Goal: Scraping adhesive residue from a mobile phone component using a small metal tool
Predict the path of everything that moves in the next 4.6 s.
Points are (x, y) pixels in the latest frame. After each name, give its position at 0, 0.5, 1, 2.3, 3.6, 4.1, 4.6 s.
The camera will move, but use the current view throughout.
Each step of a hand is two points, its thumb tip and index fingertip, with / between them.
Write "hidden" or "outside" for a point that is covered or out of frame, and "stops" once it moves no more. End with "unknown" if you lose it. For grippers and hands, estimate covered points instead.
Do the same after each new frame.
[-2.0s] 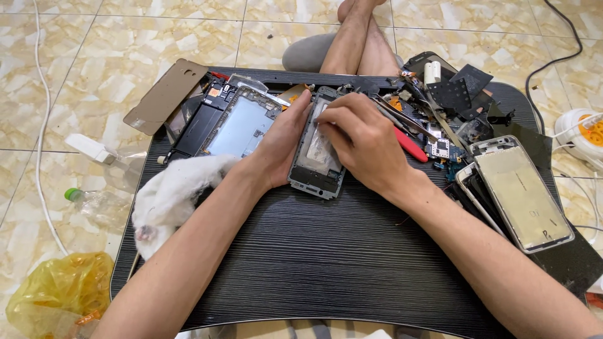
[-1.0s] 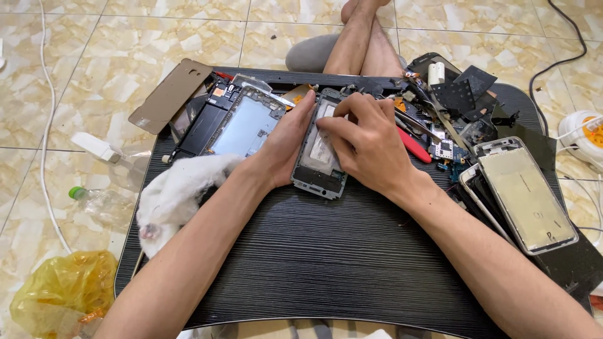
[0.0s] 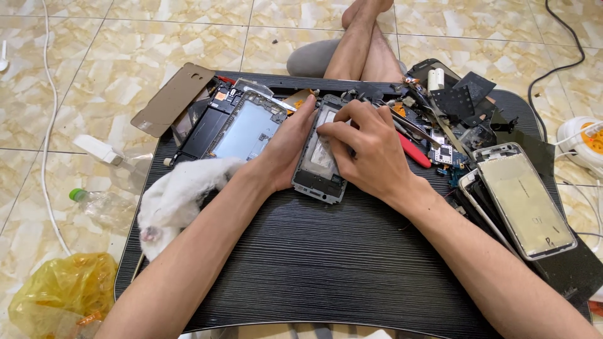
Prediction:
left hand: (315, 93)/(347, 110) (314, 96)/(346, 117) (317, 97)/(347, 113) (308, 97)/(337, 118) (304, 92)/(341, 116) (303, 92)/(335, 121) (312, 91)/(353, 116)
right hand: (330, 132)/(321, 133) (331, 138)/(320, 142) (326, 142)/(321, 143) (320, 157)/(314, 157) (319, 156)/(313, 160) (315, 157)/(312, 161) (323, 142)/(316, 145)

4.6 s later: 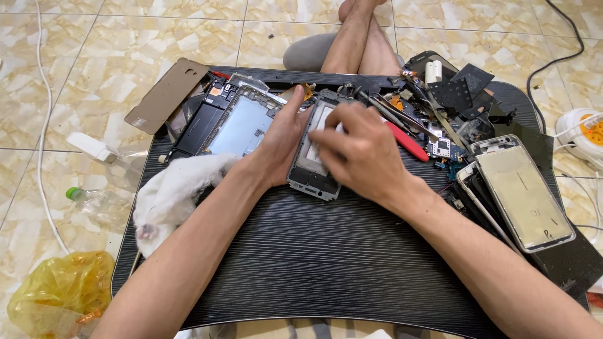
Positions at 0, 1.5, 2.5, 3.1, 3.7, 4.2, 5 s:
left hand: (308, 85)/(350, 110) (321, 67)/(336, 99) (306, 81)/(335, 102) (321, 72)/(344, 98) (301, 83)/(345, 109) (302, 87)/(327, 114) (297, 85)/(331, 110)
right hand: (319, 137)/(313, 141) (326, 120)/(317, 124) (319, 136)/(313, 134) (317, 138)/(311, 140) (314, 148)/(308, 151) (312, 160)/(306, 165) (307, 167)/(300, 173)

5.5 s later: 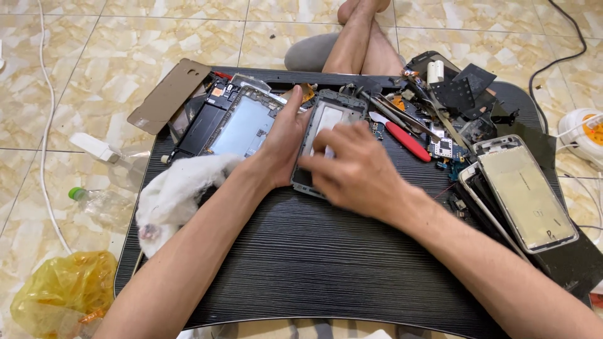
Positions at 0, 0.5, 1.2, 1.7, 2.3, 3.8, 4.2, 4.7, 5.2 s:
left hand: (301, 82)/(343, 111) (302, 85)/(332, 118) (300, 86)/(329, 121) (303, 89)/(335, 115) (308, 90)/(340, 114) (311, 84)/(351, 111) (299, 92)/(344, 113) (301, 83)/(348, 115) (299, 84)/(331, 118)
right hand: (312, 161)/(304, 165) (315, 149)/(309, 153) (313, 154)/(310, 158) (317, 155)/(311, 160) (336, 114)/(329, 114) (329, 116)/(323, 118) (319, 144)/(310, 144) (324, 128)/(317, 130) (313, 160)/(307, 163)

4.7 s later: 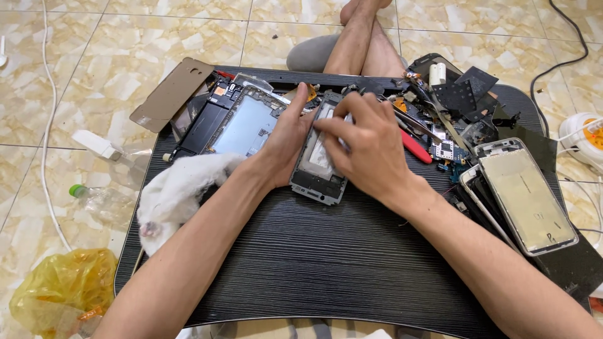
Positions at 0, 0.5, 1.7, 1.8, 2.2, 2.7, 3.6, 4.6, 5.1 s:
left hand: (304, 82)/(350, 115) (301, 83)/(333, 118) (304, 84)/(350, 111) (292, 85)/(326, 106) (316, 71)/(353, 107) (301, 90)/(343, 113) (307, 77)/(344, 108) (304, 81)/(348, 113) (304, 87)/(332, 118)
right hand: (326, 127)/(319, 130) (315, 160)/(309, 163) (327, 121)/(321, 122) (326, 132)/(319, 137) (327, 125)/(320, 133) (324, 138)/(316, 140) (325, 138)/(316, 143) (314, 170)/(304, 173) (313, 155)/(308, 159)

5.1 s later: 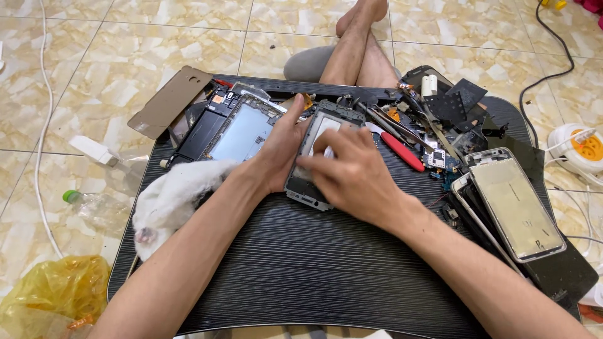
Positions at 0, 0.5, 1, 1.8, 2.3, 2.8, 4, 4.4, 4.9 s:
left hand: (301, 96)/(328, 126) (300, 93)/(325, 130) (304, 92)/(342, 124) (303, 96)/(340, 129) (304, 95)/(333, 127) (305, 99)/(337, 130) (305, 99)/(344, 128) (308, 95)/(347, 123) (313, 94)/(350, 123)
right hand: (309, 162)/(305, 166) (311, 159)/(304, 163) (308, 173)/(300, 176) (314, 162)/(309, 165) (310, 173)/(303, 179) (316, 159)/(310, 163) (315, 154)/(309, 159) (318, 152)/(312, 155) (307, 177)/(298, 181)

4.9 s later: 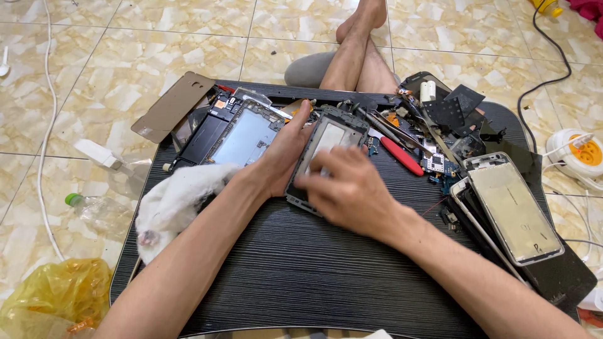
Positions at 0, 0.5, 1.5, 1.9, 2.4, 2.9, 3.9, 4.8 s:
right hand: (308, 181)/(299, 185) (310, 177)/(305, 181) (308, 175)/(305, 180) (310, 166)/(304, 169) (307, 168)/(304, 172) (300, 185)/(297, 188) (315, 165)/(311, 167) (327, 132)/(322, 134)

